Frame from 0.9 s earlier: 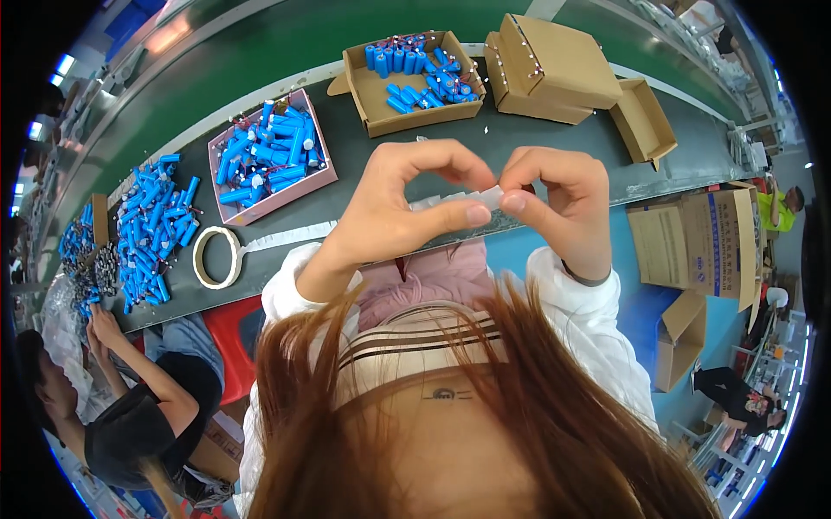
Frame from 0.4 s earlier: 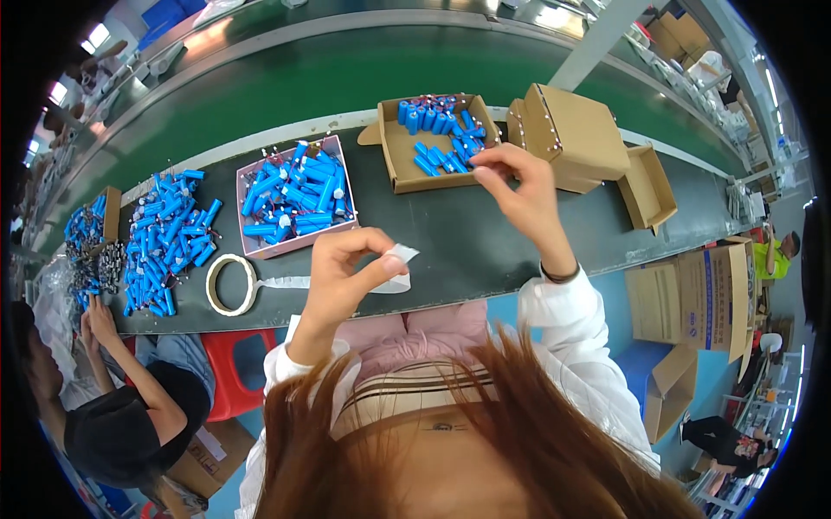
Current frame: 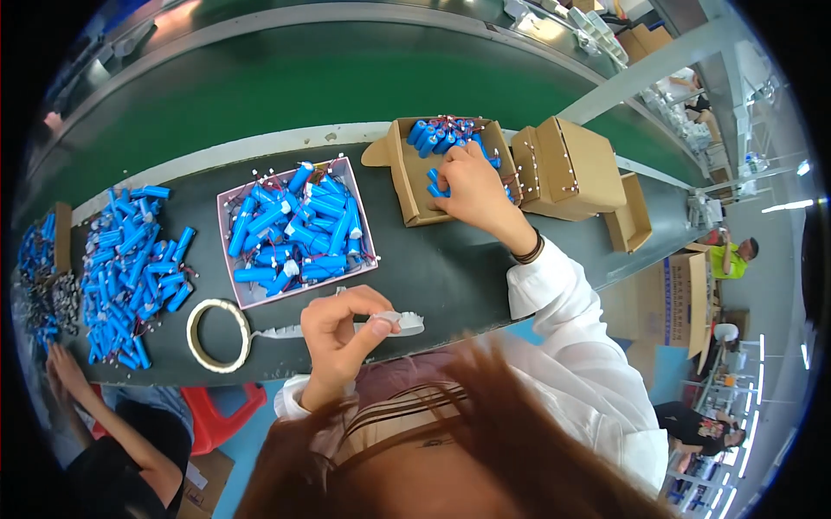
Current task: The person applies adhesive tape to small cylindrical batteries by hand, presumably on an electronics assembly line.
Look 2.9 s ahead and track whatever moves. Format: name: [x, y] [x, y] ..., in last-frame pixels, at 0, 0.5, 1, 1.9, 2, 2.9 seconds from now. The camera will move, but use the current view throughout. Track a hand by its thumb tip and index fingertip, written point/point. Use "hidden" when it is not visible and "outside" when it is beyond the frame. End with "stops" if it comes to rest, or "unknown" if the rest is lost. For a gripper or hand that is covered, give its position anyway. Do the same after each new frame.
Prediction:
white adhesive tape strip: [406, 323] [424, 306] [450, 302] [448, 303] stops
blue cylindrical battery with wires: hidden [441, 187] [468, 165] [469, 256] [466, 257] [463, 267]
left hand: [387, 322]/[388, 320] [411, 296]/[415, 298] [439, 260]/[439, 256] [456, 270]/[452, 240] [457, 269]/[455, 244] [454, 263]/[443, 263]
right hand: [442, 199]/[448, 189] [455, 199]/[443, 200] [469, 178]/[463, 165] [479, 260]/[446, 212] [476, 265]/[447, 209] [469, 277]/[471, 257]

